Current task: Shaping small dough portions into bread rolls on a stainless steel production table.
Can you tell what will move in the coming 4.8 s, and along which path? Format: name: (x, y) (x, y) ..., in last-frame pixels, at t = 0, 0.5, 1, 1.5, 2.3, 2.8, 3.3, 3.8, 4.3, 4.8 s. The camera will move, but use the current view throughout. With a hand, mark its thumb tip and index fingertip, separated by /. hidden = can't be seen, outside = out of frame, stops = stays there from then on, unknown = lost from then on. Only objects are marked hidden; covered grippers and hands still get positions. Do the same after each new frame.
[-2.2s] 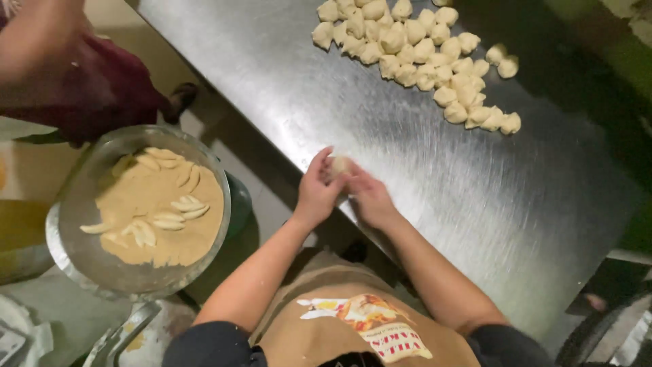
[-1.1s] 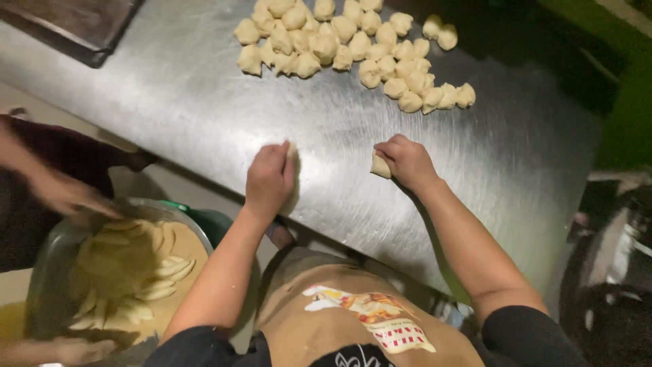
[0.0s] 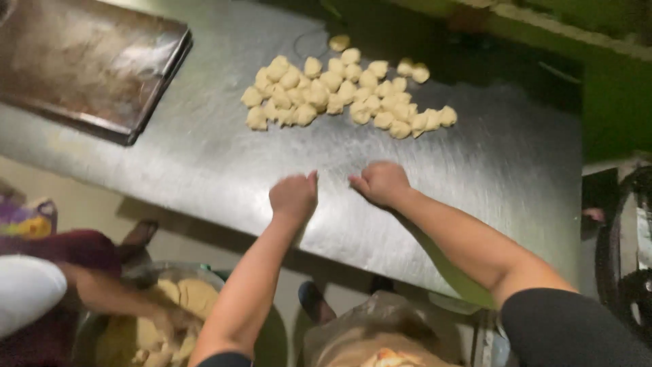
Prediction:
pale dough piece: hidden hidden (427, 219) (394, 202) (156, 333) hidden hidden hidden hidden hidden
pale dough piece: hidden hidden (345, 234) (367, 208) (161, 325) hidden hidden hidden hidden hidden
pale dough piece: hidden hidden hidden hidden (312, 100) (280, 148) (309, 180) (332, 205) hidden hidden
pale dough piece: hidden hidden hidden hidden hidden (320, 117) (385, 156) (452, 197) (449, 211) (447, 225)
left hand: (317, 176)/(304, 191) (331, 225)/(322, 205) (351, 231)/(334, 231) (355, 177)/(328, 170) (239, 242)/(203, 233) (283, 152)/(280, 145) (353, 185)/(332, 187) (364, 164)/(343, 174) (356, 181)/(335, 203) (349, 224)/(338, 199)
right hand: (349, 181)/(372, 186) (386, 217)/(381, 196) (434, 220)/(430, 200) (386, 184)/(380, 160) (313, 108)/(315, 95) (316, 122)/(318, 106) (453, 203)/(466, 196) (428, 163)/(444, 176) (426, 183)/(444, 198) (451, 213)/(446, 195)

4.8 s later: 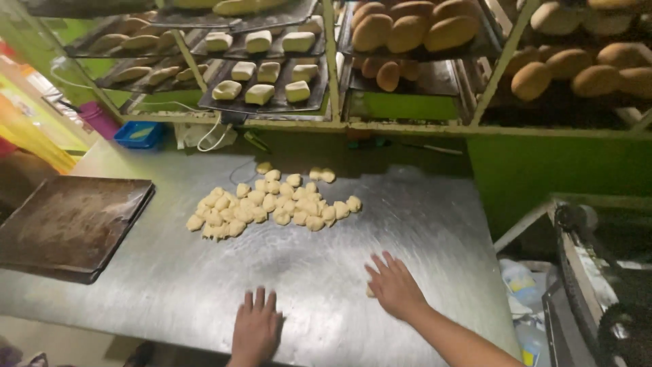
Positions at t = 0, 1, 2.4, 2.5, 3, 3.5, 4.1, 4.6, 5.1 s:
pale dough piece: (371, 292) (364, 276) hidden hidden hidden hidden hidden hidden hidden
pale dough piece: hidden hidden (366, 243) (379, 266) hidden hidden (379, 303) (393, 300) (384, 280)
pale dough piece: hidden hidden (270, 212) (270, 225) hidden hidden (279, 318) (266, 327) (311, 300)
left hand: (281, 309)/(270, 287) (301, 267)/(279, 249) (282, 220)/(279, 211) (271, 234)/(270, 225) (288, 267)/(271, 272) (276, 260)/(271, 275) (287, 321)/(277, 296) (271, 327)/(260, 330) (309, 286)/(291, 261)
right hand: (369, 279)/(366, 263) (361, 258)/(375, 239) (368, 236)/(375, 227) (379, 254)/(383, 250) (343, 263)/(355, 237) (357, 249)/(374, 262) (375, 310)/(379, 283) (386, 303)/(392, 292) (379, 256)/(387, 239)

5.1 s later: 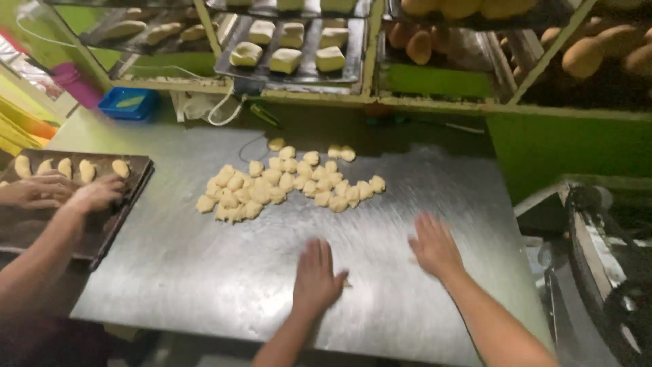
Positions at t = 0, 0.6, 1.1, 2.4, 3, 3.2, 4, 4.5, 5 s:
pale dough piece: (415, 261) (359, 327) hidden hidden hidden hidden hidden hidden hidden
pale dough piece: (345, 283) (338, 307) hidden hidden hidden hidden hidden hidden hidden
pale dough piece: (377, 183) (377, 183) (362, 180) (414, 264) (408, 284) (405, 290) (419, 282) (392, 258) outside
pale dough piece: hidden (356, 189) (356, 189) (292, 267) hidden hidden (326, 299) (344, 274) outside
left hand: (343, 269)/(322, 243) (343, 311)/(323, 298) (197, 330)/(171, 334) (298, 231)/(284, 237) (308, 256)/(292, 256) (301, 303)/(288, 279) (307, 301)/(295, 284) (349, 269)/(328, 243) outside/(228, 361)
right hand: (411, 237)/(416, 219) (377, 309)/(368, 289) (369, 181)/(365, 171) (375, 213)/(396, 222) (384, 235)/(403, 232) (399, 291)/(406, 267) (431, 284)/(440, 266) (387, 247)/(395, 222) (321, 264)/(316, 238)

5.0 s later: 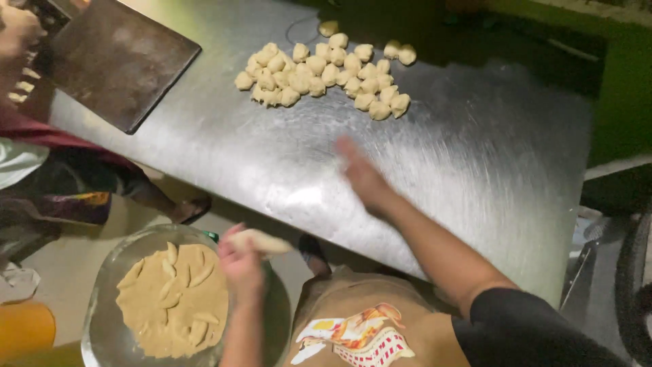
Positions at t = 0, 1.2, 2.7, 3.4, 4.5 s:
pale dough piece: hidden hidden (402, 186) (427, 191) (280, 219)
pale dough piece: hidden hidden (306, 194) (291, 189) (261, 210)
left hand: (253, 239)/(239, 227) (311, 151)/(301, 151) (314, 187)/(298, 166) (300, 188)/(294, 182) (267, 213)/(262, 203)
right hand: (343, 166)/(344, 139) (397, 134)/(413, 107) (396, 187)/(409, 164) (426, 188)/(430, 189) (310, 202)/(300, 184)

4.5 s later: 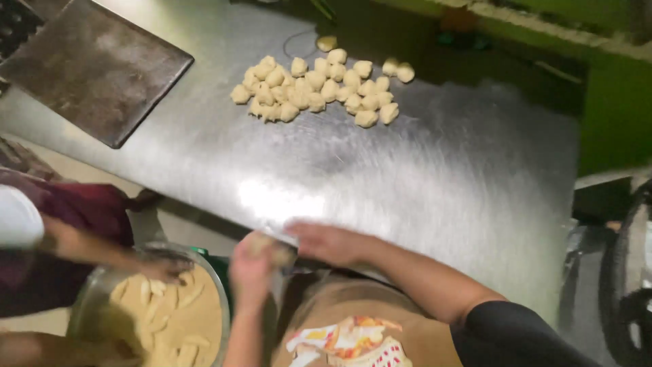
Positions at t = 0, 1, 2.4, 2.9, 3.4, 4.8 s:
pale dough piece: (388, 112) hidden hidden (475, 231) (425, 165) hidden
pale dough piece: (366, 118) (338, 187) hidden (332, 242) (361, 180) hidden
left hand: (266, 249)/(260, 237) (334, 190)/(334, 177) (347, 217)/(341, 190) (329, 231)/(318, 225) (359, 169)/(337, 155) (184, 252)/(169, 244)
right hand: (312, 237)/(299, 216) (429, 200)/(434, 187) (423, 197)/(426, 179) (469, 237)/(475, 216) (415, 146)/(423, 130) (353, 120)/(358, 101)

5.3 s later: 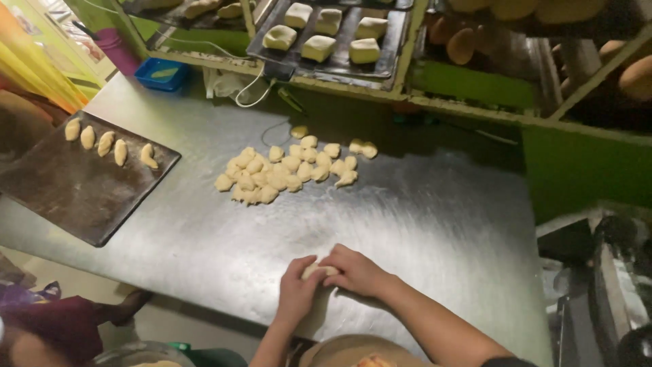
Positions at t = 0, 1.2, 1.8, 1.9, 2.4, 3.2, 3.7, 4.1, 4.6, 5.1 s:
pale dough piece: (312, 271) hidden hidden (287, 288) (267, 307) (229, 343) hidden hidden hidden hidden
pale dough piece: (330, 271) hidden hidden (385, 261) (372, 282) (253, 348) hidden hidden hidden hidden
pale dough piece: (347, 177) (347, 177) (347, 177) (347, 177) (347, 177) (347, 177) (366, 199) (375, 246) hidden hidden
pale dough piece: hidden hidden hidden hidden hidden hidden (279, 205) (303, 208) hidden hidden
left hand: (317, 271)/(311, 257) (289, 250)/(272, 248) (282, 257)/(265, 249) (295, 291)/(276, 279) (309, 272)/(297, 246) (248, 341)/(225, 329) (293, 221)/(283, 204) (305, 213)/(305, 203) (317, 227)/(298, 232) (301, 225)/(289, 233)
right hand: (328, 276)/(320, 267) (362, 231)/(378, 218) (372, 242)/(381, 218) (381, 268)/(386, 247) (369, 262)/(374, 239) (279, 312)/(269, 287) (365, 197)/(375, 190) (377, 243)/(376, 239) (339, 241)/(356, 220) (339, 223)/(360, 224)

